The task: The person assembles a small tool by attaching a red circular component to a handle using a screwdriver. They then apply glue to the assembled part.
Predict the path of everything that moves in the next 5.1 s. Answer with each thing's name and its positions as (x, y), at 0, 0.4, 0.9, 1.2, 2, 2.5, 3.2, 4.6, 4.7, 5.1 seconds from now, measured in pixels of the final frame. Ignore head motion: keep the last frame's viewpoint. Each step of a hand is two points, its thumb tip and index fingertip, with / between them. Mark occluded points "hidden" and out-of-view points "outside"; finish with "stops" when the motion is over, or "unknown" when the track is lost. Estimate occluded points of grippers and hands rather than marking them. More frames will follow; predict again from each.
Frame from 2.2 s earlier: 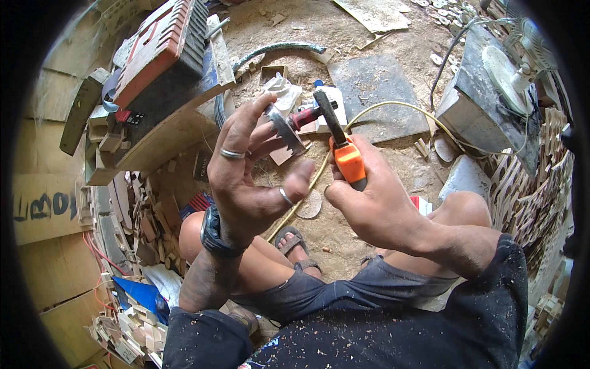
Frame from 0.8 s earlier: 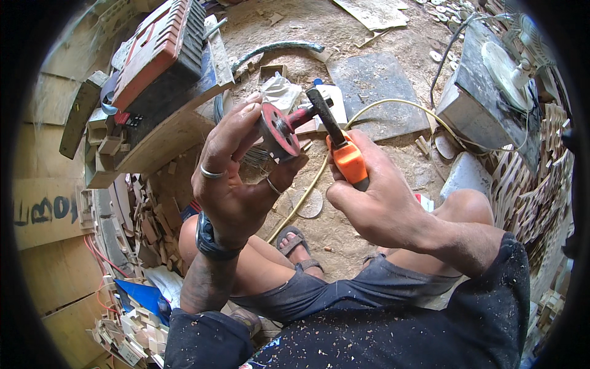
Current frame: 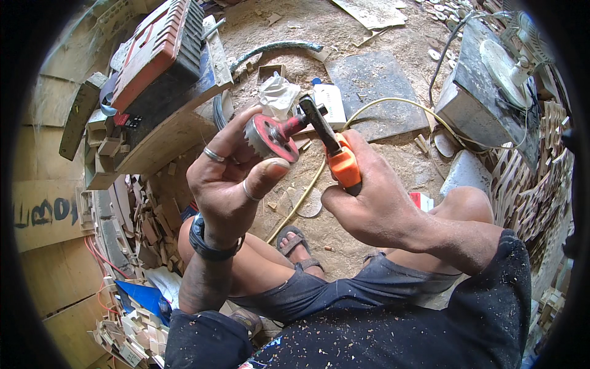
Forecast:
red toothed hole saw cup: (272, 139) (269, 146) (274, 140) (279, 143) (271, 144) (270, 154) (270, 148) (276, 139) stops
red and black arbor shank: (296, 125) (290, 131) (298, 125) (300, 124) (296, 129) (290, 140) (293, 132) (299, 123) stops
left hand: (280, 171)/(252, 107) (229, 141)/(278, 130) (292, 178)/(256, 103) (295, 170)/(262, 115) (273, 168)/(261, 114) (221, 121)/(291, 137) (250, 161)/(269, 118) (298, 176)/(252, 110) (297, 175)/(255, 115) (284, 188)/(241, 114)
right hand: (332, 189)/(332, 158) (339, 182)/(335, 150) (336, 184)/(336, 154) (334, 187)/(333, 162) (333, 190)/(330, 161) (335, 188)/(332, 155) (337, 186)/(335, 156) (332, 187)/(328, 147) (333, 187)/(327, 152) (334, 187)/(326, 156)

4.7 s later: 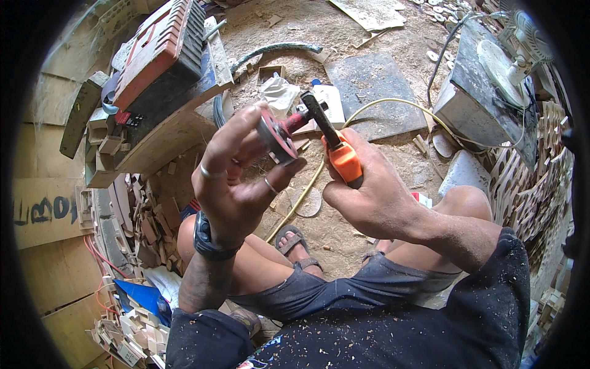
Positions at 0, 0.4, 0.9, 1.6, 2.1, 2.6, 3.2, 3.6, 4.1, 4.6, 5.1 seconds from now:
red toothed hole saw cup: (277, 137) (277, 135) (278, 133) (273, 135) (274, 136) (270, 146) (264, 143) (269, 149) (263, 149) (259, 172) (284, 191)
red and black arbor shank: (298, 121) (297, 119) (301, 117) (297, 121) (294, 119) (287, 131) (284, 127) (286, 135) (284, 134) (276, 153) (292, 182)
orange-handled pliers: (339, 149) (338, 149) (340, 147) (336, 149) (334, 147) (335, 155) (330, 152) (336, 155) (333, 155) (328, 158) (332, 172)
left hand: (296, 170)/(256, 111) (283, 181)/(242, 109) (298, 165)/(260, 107) (281, 164)/(257, 107) (294, 167)/(246, 98) (235, 140)/(281, 132) (284, 183)/(255, 106) (231, 148)/(290, 137) (287, 178)/(274, 125) (248, 207)/(292, 145) (297, 223)/(309, 175)

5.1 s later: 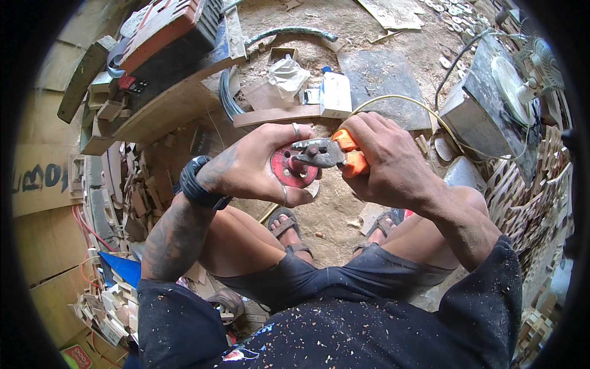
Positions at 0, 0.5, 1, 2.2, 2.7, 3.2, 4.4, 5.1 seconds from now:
red toothed hole saw cup: (293, 167) (303, 134) (293, 157) (307, 202) (304, 185) (302, 163) (303, 188) (307, 190)
red and black arbor shank: (302, 160) (305, 125) (300, 150) (317, 195) (312, 178) (309, 157) (312, 185) (314, 187)
orange-handled pliers: (344, 154) (338, 133) (342, 143) (352, 170) (347, 162) (340, 153) (343, 162) (343, 163)
left hand: (304, 201)/(319, 154) (326, 148)/(315, 123) (305, 204)/(328, 144) (307, 237)/(315, 210) (317, 212)/(314, 192) (321, 176)/(309, 166) (304, 227)/(326, 186) (315, 215)/(322, 189)
right hand: (348, 165)/(346, 137) (338, 152)/(344, 129) (346, 154)/(333, 122) (344, 175)/(339, 149) (340, 170)/(340, 150) (339, 161)/(342, 150) (339, 169)/(328, 146) (341, 166)/(333, 146)

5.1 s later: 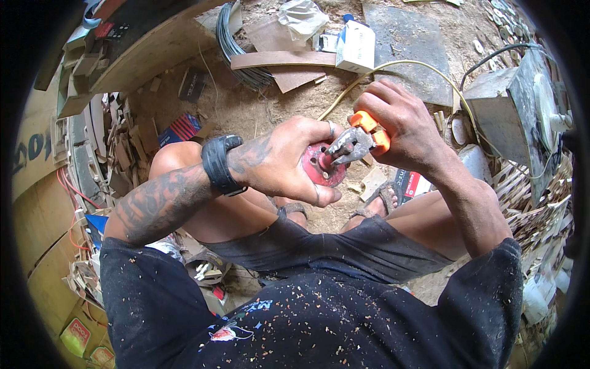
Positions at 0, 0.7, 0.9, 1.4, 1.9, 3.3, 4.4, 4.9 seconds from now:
red toothed hole saw cup: (323, 164) (318, 109) (319, 97) (328, 90) (333, 114) (322, 166) (322, 158) (319, 153)
red and black arbor shank: (328, 158) (323, 103) (322, 91) (334, 78) (331, 90) (327, 154) (327, 150) (323, 147)
orange-handled pliers: (368, 136) (356, 107) (348, 102) (368, 91) (372, 102) (366, 147) (356, 145) (352, 143)
left hand: (329, 197)/(340, 165) (338, 132)/(328, 114) (338, 112)/(319, 101) (345, 114)/(349, 101) (315, 115)/(355, 123) (317, 219)/(353, 180) (332, 183)/(327, 169) (336, 175)/(327, 162)
right hand: (364, 138)/(360, 114) (355, 121)/(357, 110) (353, 117)/(356, 110) (362, 108)/(365, 103) (374, 121)/(358, 91) (356, 159)/(356, 134) (348, 152)/(348, 138) (346, 148)/(344, 138)

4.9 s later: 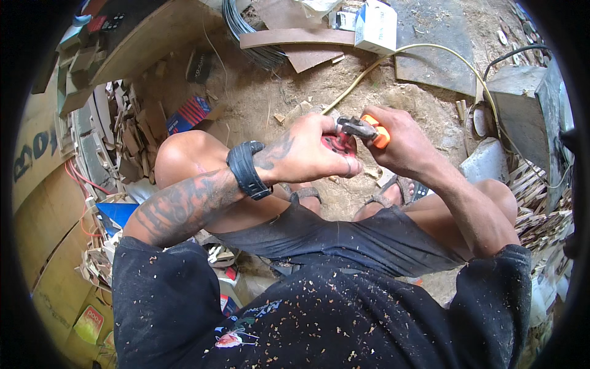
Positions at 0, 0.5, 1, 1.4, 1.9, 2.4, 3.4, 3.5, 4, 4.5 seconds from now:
red toothed hole saw cup: (338, 144) (341, 115) (369, 80) (371, 86) (353, 72) (392, 81) (416, 73) stops
red and black arbor shank: (342, 136) (345, 105) (377, 60) (397, 63) (376, 54) (396, 73) (417, 71) stops
orange-handled pliers: (373, 133) (374, 114) (419, 72) (445, 69) (471, 57) (499, 112) (459, 103) (435, 82) (451, 75) (465, 76)
left hand: (357, 169)/(347, 152) (359, 131)/(352, 127) (404, 118)/(377, 63) (400, 120)/(375, 59) (389, 104)/(352, 58) (411, 84)/(396, 73) (421, 86)/(410, 52) (421, 87)/(411, 55) stops
right hand: (367, 138)/(364, 127) (370, 128)/(378, 126) (401, 82)/(398, 66) (415, 76)/(418, 76) (465, 90)/(445, 75) (482, 131)/(487, 105) (434, 90)/(455, 81) (429, 98)/(443, 87) (438, 87)/(452, 79) (447, 86)/(464, 80)

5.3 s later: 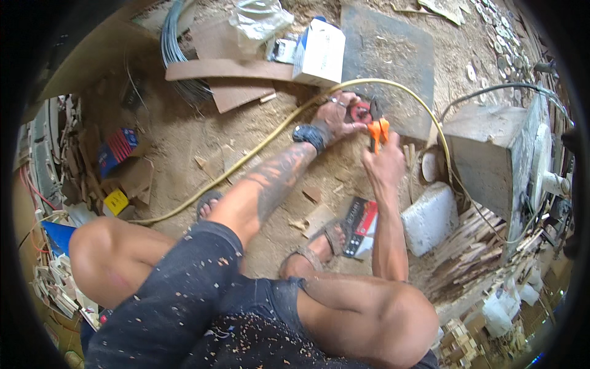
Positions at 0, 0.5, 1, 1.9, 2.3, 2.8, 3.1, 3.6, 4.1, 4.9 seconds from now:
red toothed hole saw cup: (361, 113) (363, 103) (384, 153) (372, 141) (367, 126) (368, 129) (366, 134) (382, 200) (386, 203) (387, 205)
red and black arbor shank: (363, 110) (362, 94) (385, 127) (372, 141) (367, 126) (366, 129) (366, 133) (378, 174) (386, 203) (387, 205)
orange-handled pliers: (378, 128) (382, 173) (363, 175) (363, 176) (363, 175) (363, 175) (361, 176) (389, 262) stops
left hand: (366, 128)/(356, 95) (372, 113)/(361, 88) (379, 182)/(386, 105) (325, 102)/(386, 131) (311, 91)/(383, 130) (314, 94)/(381, 129) (322, 101)/(374, 126) (377, 176)/(385, 183) (375, 166)/(394, 185) (363, 150)/(401, 191)
right hand: (371, 151)/(388, 141) (367, 179)/(380, 175) (352, 187)/(369, 177) (352, 187)/(369, 177) (352, 186)/(368, 177) (352, 185)/(368, 176) (352, 186)/(373, 177) (387, 198)/(413, 163) (413, 200)/(405, 183) (415, 219)/(414, 189)

